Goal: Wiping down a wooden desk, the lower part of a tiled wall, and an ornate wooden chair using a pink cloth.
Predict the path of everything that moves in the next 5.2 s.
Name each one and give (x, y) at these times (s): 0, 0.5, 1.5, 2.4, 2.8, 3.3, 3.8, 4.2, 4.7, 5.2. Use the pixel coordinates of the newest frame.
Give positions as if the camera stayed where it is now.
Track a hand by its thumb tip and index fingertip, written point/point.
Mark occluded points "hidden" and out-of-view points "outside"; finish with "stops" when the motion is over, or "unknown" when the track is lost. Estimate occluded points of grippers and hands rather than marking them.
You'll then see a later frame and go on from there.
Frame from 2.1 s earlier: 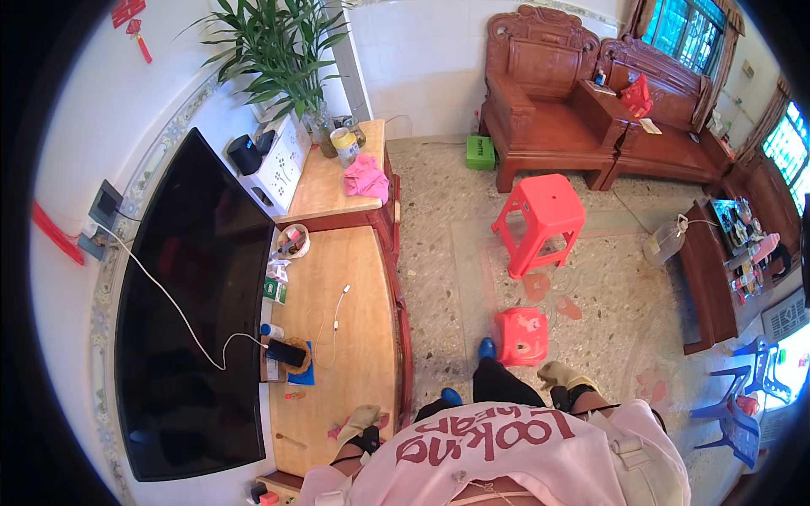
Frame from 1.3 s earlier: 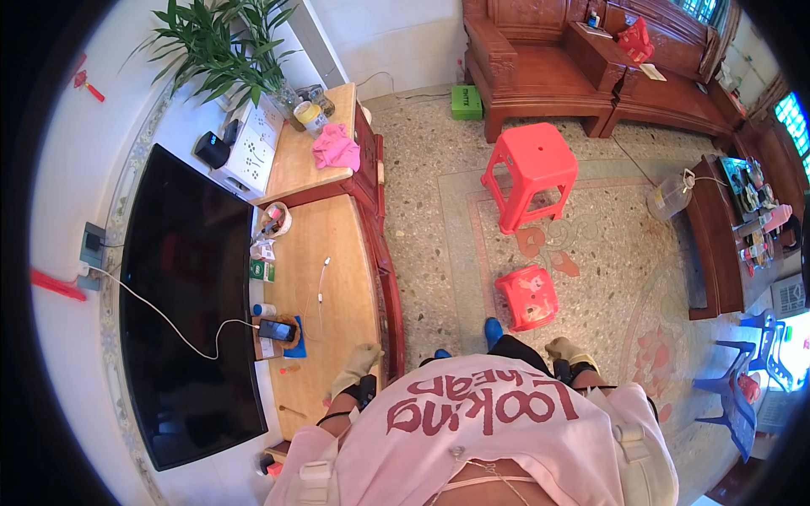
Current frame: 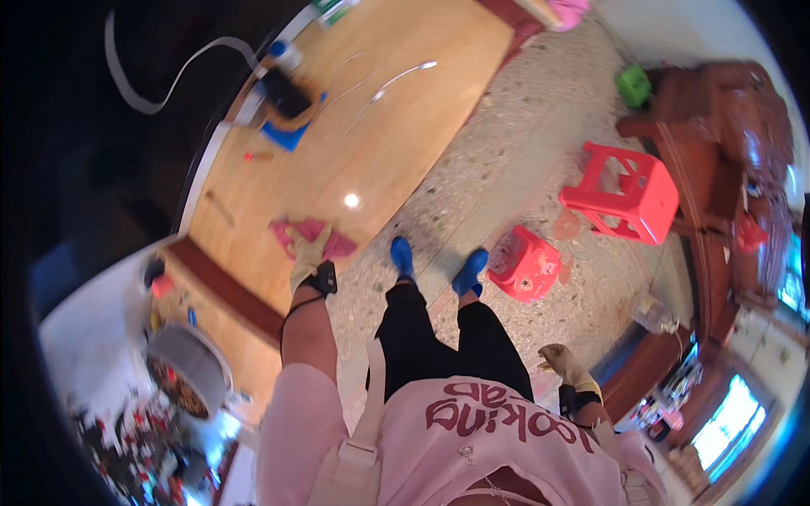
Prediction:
pink cleaning cloth: (313, 238) (565, 222) (746, 90) hidden hidden hidden hidden hidden outside outside
left hand: (331, 226)/(291, 219) (483, 215)/(477, 196) (676, 90)/(669, 75) (699, 5)/(690, 1) unknown
right hand: (542, 346)/(540, 348) (551, 301)/(548, 302) (704, 98)/(699, 98) (723, 29)/(721, 27) unknown

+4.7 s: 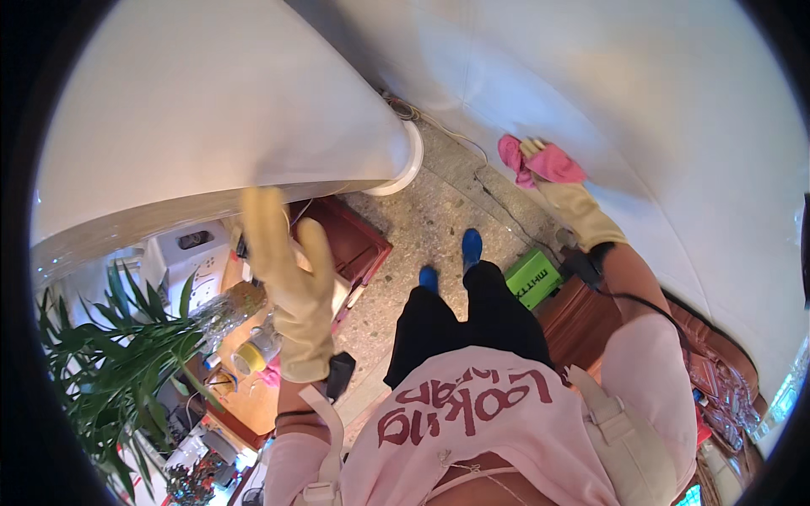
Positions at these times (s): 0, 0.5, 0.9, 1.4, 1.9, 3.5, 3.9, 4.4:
pink cleaning cloth: (539, 162) (443, 86) (475, 158) (531, 169) (473, 149) (521, 191) (540, 164) (547, 209)
left hand: (315, 217)/(282, 186) (417, 223)/(413, 209) (470, 174)/(458, 155) (459, 204)/(460, 205) (444, 215)/(442, 207) (445, 209)/(438, 210) (438, 208)/(432, 208) (435, 209)/(429, 211)
right hand: (526, 162)/(521, 137) (440, 73)/(434, 52) (481, 160)/(484, 139) (527, 171)/(534, 157) (472, 150)/(475, 140) (517, 179)/(513, 170) (545, 182)/(535, 169) (548, 201)/(548, 194)

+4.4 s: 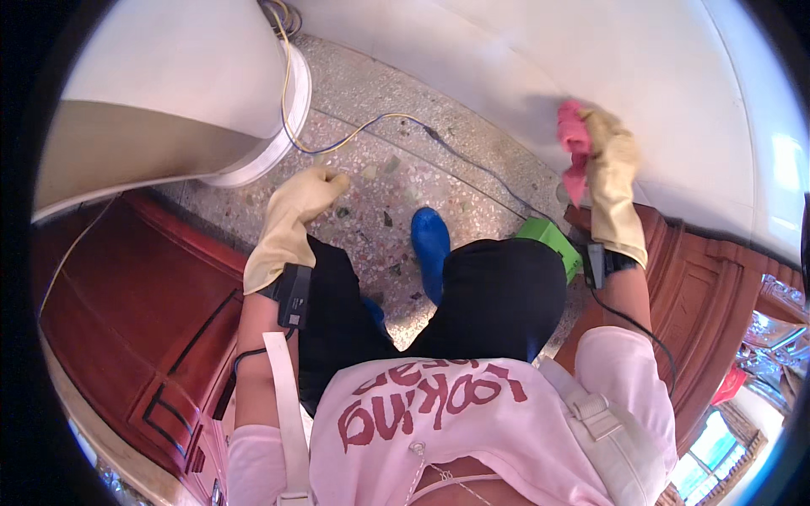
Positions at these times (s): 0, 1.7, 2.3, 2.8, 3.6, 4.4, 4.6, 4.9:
pink cleaning cloth: (576, 143) (544, 152) (489, 140) (541, 161) (675, 210) hidden hidden hidden
left hand: (347, 179)/(336, 188) (332, 185)/(326, 193) (358, 182)/(354, 186) (357, 183)/(352, 190) (412, 184)/(396, 182) (589, 26)/outside unknown
right hand: (578, 127)/(570, 117) (566, 153)/(558, 143) (518, 137)/(524, 133) (545, 161)/(553, 148) (670, 202)/(689, 196) unknown

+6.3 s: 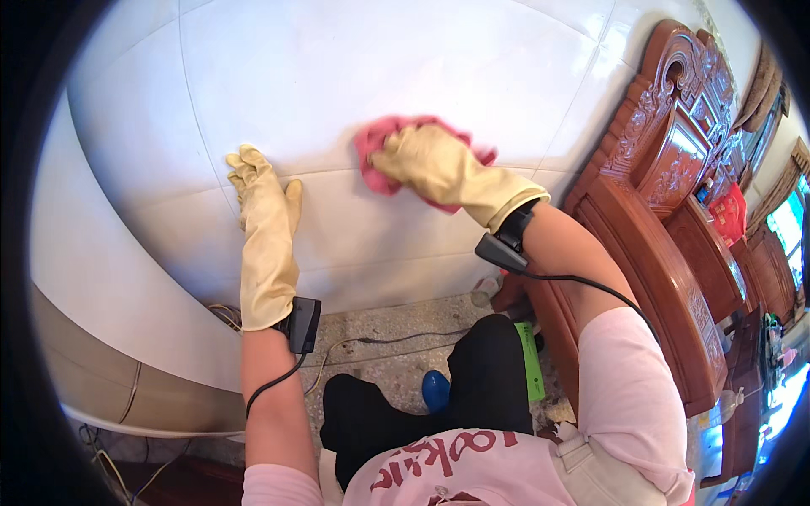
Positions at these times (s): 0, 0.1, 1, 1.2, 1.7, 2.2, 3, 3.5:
pink cleaning cloth: (408, 152) (420, 147) outside outside outside outside (595, 68) (629, 60)
right hand: (415, 173)/(404, 166) (420, 158)/(411, 150) outside outside outside outside (561, 52)/(594, 35) (662, 34)/(680, 21)

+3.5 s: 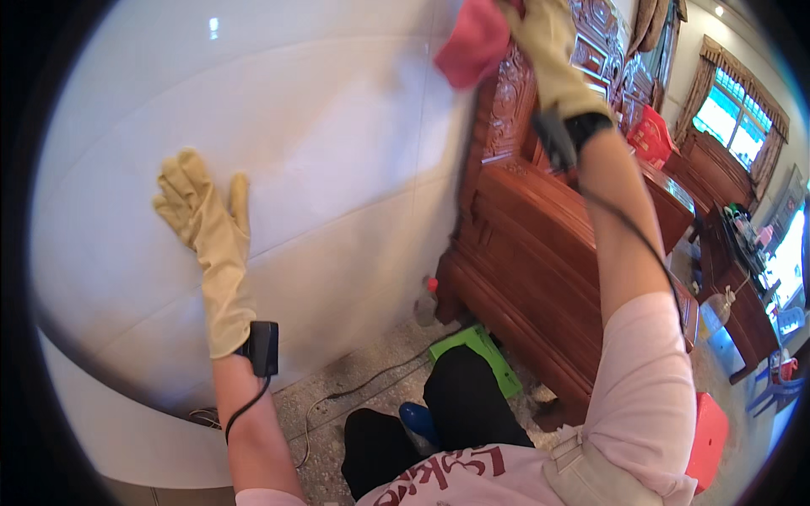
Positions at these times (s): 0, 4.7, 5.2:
pink cleaning cloth: (475, 40) (617, 419) (551, 336)
right hand: outside (613, 424)/(613, 420) (560, 345)/(550, 327)

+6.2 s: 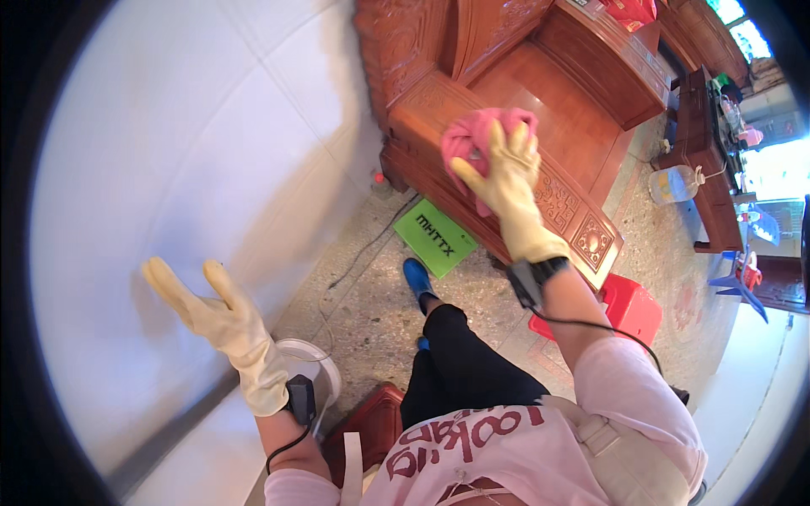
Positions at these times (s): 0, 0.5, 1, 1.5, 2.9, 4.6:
pink cleaning cloth: (485, 145) (432, 107) (424, 9) (474, 10) (459, 93) hidden
left hand: (203, 263)/(154, 263) outside unknown
right hand: (458, 164)/(496, 120) (423, 99)/(433, 82) (411, 36)/(423, 11) (455, 13)/(479, 20) (460, 66)/(451, 44) unknown

